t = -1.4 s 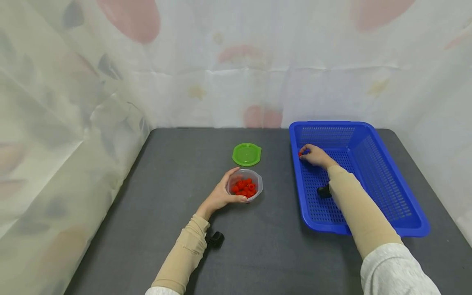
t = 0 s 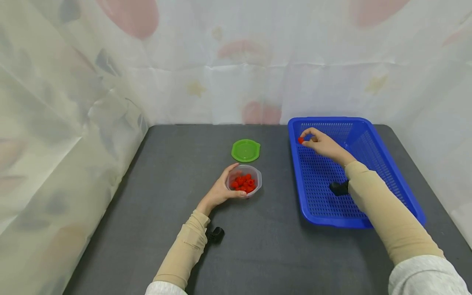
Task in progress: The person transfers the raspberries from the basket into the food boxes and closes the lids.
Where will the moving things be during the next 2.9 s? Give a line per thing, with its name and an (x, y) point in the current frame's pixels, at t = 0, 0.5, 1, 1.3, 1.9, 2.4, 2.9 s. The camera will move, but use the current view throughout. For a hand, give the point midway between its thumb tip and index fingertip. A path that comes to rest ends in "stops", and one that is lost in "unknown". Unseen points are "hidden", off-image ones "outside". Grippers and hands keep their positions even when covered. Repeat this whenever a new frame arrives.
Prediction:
red raspberry: (300, 140) (282, 141) (255, 155) (246, 164) (243, 181) hidden hidden
right hand: (297, 140) (279, 141) (250, 154) (241, 164) (239, 182) stops

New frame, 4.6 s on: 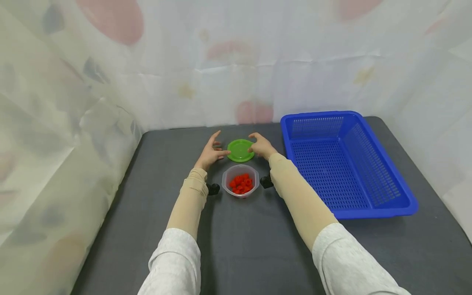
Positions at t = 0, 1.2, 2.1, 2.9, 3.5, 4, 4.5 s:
green plastic lid: (240, 150) (238, 142) (235, 152) (237, 170) (239, 177) stops
left hand: (220, 141) (222, 144) (216, 153) (218, 171) (223, 177) stops
right hand: (243, 143) (246, 138) (244, 144) (245, 163) (248, 170) stops

